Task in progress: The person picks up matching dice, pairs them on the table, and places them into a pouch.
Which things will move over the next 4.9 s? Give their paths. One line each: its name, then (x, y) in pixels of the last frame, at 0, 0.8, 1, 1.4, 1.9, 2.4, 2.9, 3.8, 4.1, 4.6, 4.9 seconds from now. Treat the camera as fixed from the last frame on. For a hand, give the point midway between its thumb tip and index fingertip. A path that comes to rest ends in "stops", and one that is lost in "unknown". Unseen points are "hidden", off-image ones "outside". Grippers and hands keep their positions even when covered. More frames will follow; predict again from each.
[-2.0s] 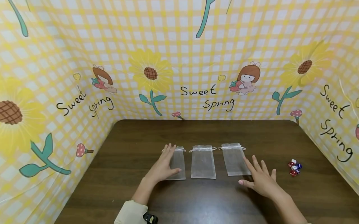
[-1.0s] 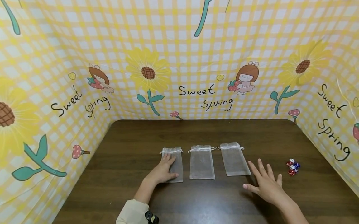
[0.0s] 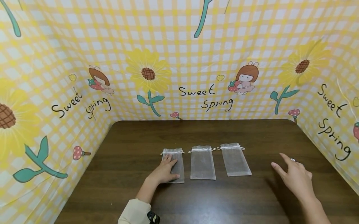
red die: hidden hidden hidden (293, 172) (292, 171) (283, 166) (250, 166) (224, 190) stops
right hand: (268, 157) (283, 159) (285, 162) (284, 168) (283, 171) (272, 166) (241, 167) (217, 191) (217, 191) (230, 177) (254, 163)

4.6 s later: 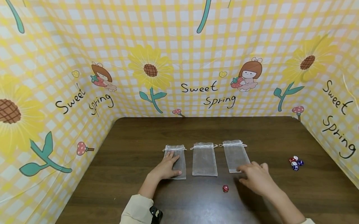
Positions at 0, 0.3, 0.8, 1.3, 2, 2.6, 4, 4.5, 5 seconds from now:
red die: (291, 160) (292, 160) (292, 159) (293, 159) (288, 156) (265, 162) (235, 187) stops
right hand: (231, 174) (256, 160) (282, 155) (283, 158) (277, 156) (255, 162) (227, 186) stops

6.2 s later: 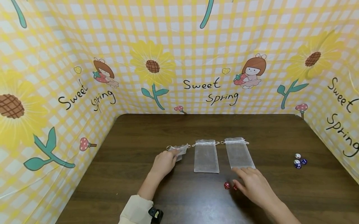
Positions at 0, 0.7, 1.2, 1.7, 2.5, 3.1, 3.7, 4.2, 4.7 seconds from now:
sheer white drawstring pouch: (178, 152) (203, 158) (214, 170) (215, 165) (212, 175) (213, 181) (202, 176) (200, 175) (199, 175)
left hand: (173, 154) (193, 160) (205, 171) (206, 173) (195, 159) (201, 170) (194, 163) (191, 160) (190, 160)
right hand: (226, 174) (215, 170) (215, 166) (219, 163) (218, 171) (219, 174) (223, 172) (228, 185) (229, 184)

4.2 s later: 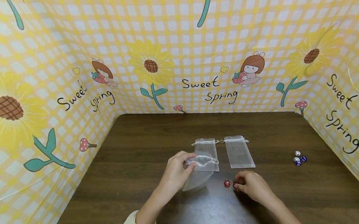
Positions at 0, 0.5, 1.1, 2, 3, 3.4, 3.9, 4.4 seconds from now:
red die: (236, 185) (236, 183) (243, 161) (230, 153) (198, 195) (196, 185) stops
left hand: (190, 159) (189, 159) (191, 162) (195, 165) (196, 165) (193, 161) stops
right hand: (228, 183) (229, 183) (235, 161) (224, 153) (213, 162) (221, 166) (220, 179) (221, 184)

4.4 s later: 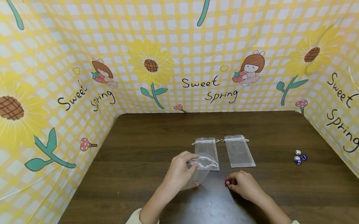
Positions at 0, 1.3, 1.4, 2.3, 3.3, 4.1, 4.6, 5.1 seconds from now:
sheer white drawstring pouch: (200, 174) (201, 175) (201, 176) (205, 178) (206, 174) (206, 173) (206, 173) (210, 174)
red die: (228, 183) (242, 152) (243, 151) (218, 160) (203, 182) (205, 181) (205, 181) (216, 179)
red die: (196, 184) (197, 186) (197, 187) (201, 189) (200, 185) (200, 184) (201, 184) (212, 182)
left hand: (193, 160) (194, 163) (194, 163) (200, 164) (199, 162) (199, 161) (200, 161) (201, 163)
right hand: (221, 183) (235, 152) (235, 151) (212, 158) (215, 154) (218, 160) (216, 165) (221, 161)

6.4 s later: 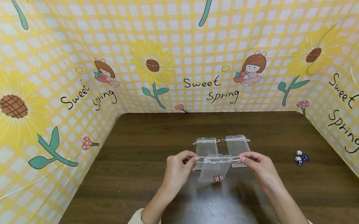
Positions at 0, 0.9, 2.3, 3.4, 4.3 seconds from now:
sheer white drawstring pouch: (213, 169) (213, 164) (192, 160) (174, 158) (177, 154)
red die: (220, 177) (219, 171) (200, 167) (182, 165) (182, 165)
red die: (217, 179) (214, 172) (196, 168) (177, 167) (178, 165)
left hand: (193, 158) (185, 153) (154, 149) (143, 142) (159, 150)
right hand: (232, 156) (244, 150) (221, 148) (195, 148) (184, 152)

